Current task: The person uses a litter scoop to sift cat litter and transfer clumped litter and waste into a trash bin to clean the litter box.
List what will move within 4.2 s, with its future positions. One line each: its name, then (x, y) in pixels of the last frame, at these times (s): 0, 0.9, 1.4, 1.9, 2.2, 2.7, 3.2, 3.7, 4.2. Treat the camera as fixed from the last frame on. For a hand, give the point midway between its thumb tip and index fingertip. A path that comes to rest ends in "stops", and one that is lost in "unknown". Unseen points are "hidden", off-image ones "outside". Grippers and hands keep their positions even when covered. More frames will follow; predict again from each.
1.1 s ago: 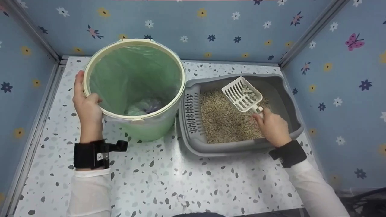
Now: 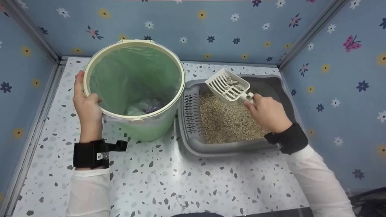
white slotted litter scoop: (229, 86) (187, 62) (161, 70) (173, 65) (198, 65) (225, 69) (232, 89) (230, 107) (229, 111)
clumps of cat litter: (234, 83) (191, 50) (152, 98) hidden hidden hidden hidden hidden hidden
right hand: (244, 103) (211, 75) (191, 69) (207, 66) (226, 69) (246, 80) (246, 100) (243, 108) (242, 112)

